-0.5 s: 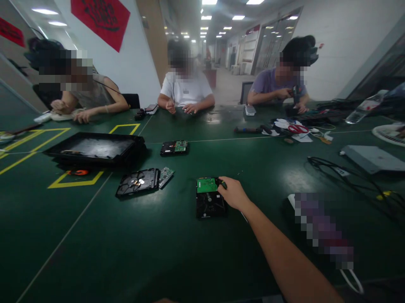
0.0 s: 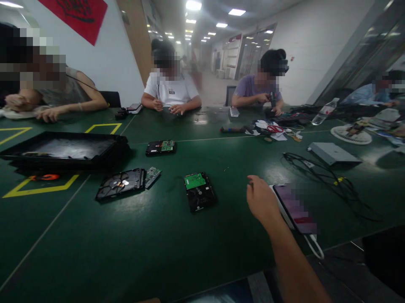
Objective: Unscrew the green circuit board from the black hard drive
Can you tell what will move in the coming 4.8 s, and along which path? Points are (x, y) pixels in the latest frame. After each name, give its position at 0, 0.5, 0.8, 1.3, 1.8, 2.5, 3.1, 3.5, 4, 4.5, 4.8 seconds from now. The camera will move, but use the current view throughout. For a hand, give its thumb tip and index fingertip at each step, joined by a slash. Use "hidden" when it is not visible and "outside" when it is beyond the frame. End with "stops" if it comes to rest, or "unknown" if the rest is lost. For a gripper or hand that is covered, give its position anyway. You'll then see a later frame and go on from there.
black hard drive with green circuit board: (200, 191) (200, 191) (200, 191) (201, 190) (203, 188) stops
black and yellow screwdriver: (241, 188) (276, 192) (233, 184) (226, 173) (226, 173) hidden hidden hidden hidden hidden hidden
right hand: (247, 184)/(246, 177) (270, 189)/(273, 179) (229, 182)/(227, 178) (224, 173)/(223, 168) (224, 171)/(223, 169) (228, 172)/(229, 171) stops

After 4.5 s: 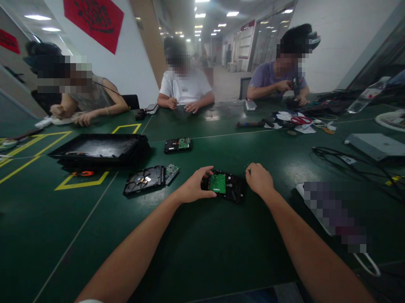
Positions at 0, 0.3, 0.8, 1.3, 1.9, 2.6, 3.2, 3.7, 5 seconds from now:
left hand: (214, 194)/(214, 166) (210, 193)/(216, 166) (209, 193)/(216, 168) (208, 191)/(215, 170) (208, 191)/(215, 171) (211, 196)/(219, 175) (211, 196)/(218, 181) (214, 198)/(218, 166) (215, 201)/(211, 173)
right hand: (248, 169)/(248, 170) (248, 170)/(248, 170) (248, 169)/(248, 170) (248, 169)/(248, 170) (248, 169)/(248, 170) (247, 169)/(248, 170) (232, 175)/(231, 176) (235, 173)/(233, 174) (224, 182)/(224, 183)

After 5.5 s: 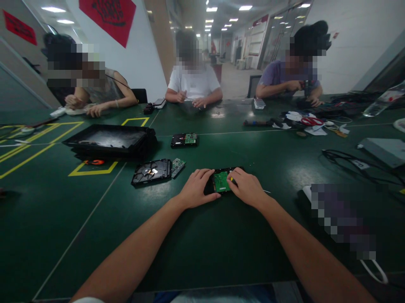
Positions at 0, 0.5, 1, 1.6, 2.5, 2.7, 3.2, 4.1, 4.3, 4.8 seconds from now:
black and yellow screwdriver: (235, 181) (235, 182) (236, 181) (241, 177) (255, 175) (256, 177) (256, 177) (253, 181) stops
left hand: (220, 196)/(217, 170) (219, 195)/(216, 171) (219, 195)/(216, 170) (220, 197)/(217, 170) (221, 195)/(216, 168) (224, 195)/(215, 168) (225, 198)/(215, 174) (229, 197)/(225, 175) (230, 197)/(228, 174) (230, 195)/(230, 176)
right hand: (229, 179)/(229, 180) (229, 179)/(229, 180) (229, 179)/(229, 180) (237, 176)/(235, 176) (248, 177)/(245, 175) (247, 174)/(244, 171) (245, 171)/(244, 167) (242, 170)/(240, 163) (241, 173)/(238, 162) (244, 168)/(242, 160)

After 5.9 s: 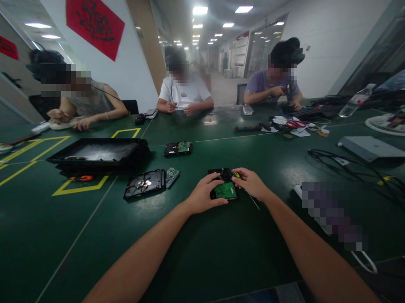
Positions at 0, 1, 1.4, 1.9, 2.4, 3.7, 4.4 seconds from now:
black and yellow screwdriver: (242, 181) (242, 181) (249, 180) (246, 162) (249, 160) (238, 166) (237, 169)
right hand: (232, 178)/(231, 172) (229, 182)/(229, 172) (241, 170)/(238, 162) (242, 165)/(246, 151) (243, 166)/(250, 149) (233, 173)/(240, 155) (233, 173)/(238, 157)

